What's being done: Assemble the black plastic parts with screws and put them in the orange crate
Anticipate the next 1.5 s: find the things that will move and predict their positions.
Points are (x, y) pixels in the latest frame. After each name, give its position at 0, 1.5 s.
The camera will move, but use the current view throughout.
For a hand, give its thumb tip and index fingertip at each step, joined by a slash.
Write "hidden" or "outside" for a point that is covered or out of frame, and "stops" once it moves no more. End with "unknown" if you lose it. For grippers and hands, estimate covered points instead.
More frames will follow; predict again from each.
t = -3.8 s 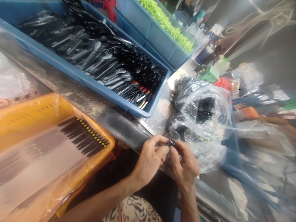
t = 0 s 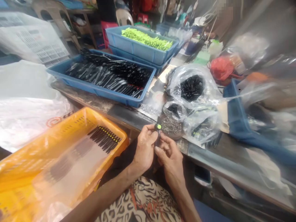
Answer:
black plastic clip with green pivot: (158, 134) (156, 152)
left hand: (159, 132)/(157, 128) (158, 157)/(163, 149)
right hand: (157, 146)/(160, 136) (160, 162)/(162, 152)

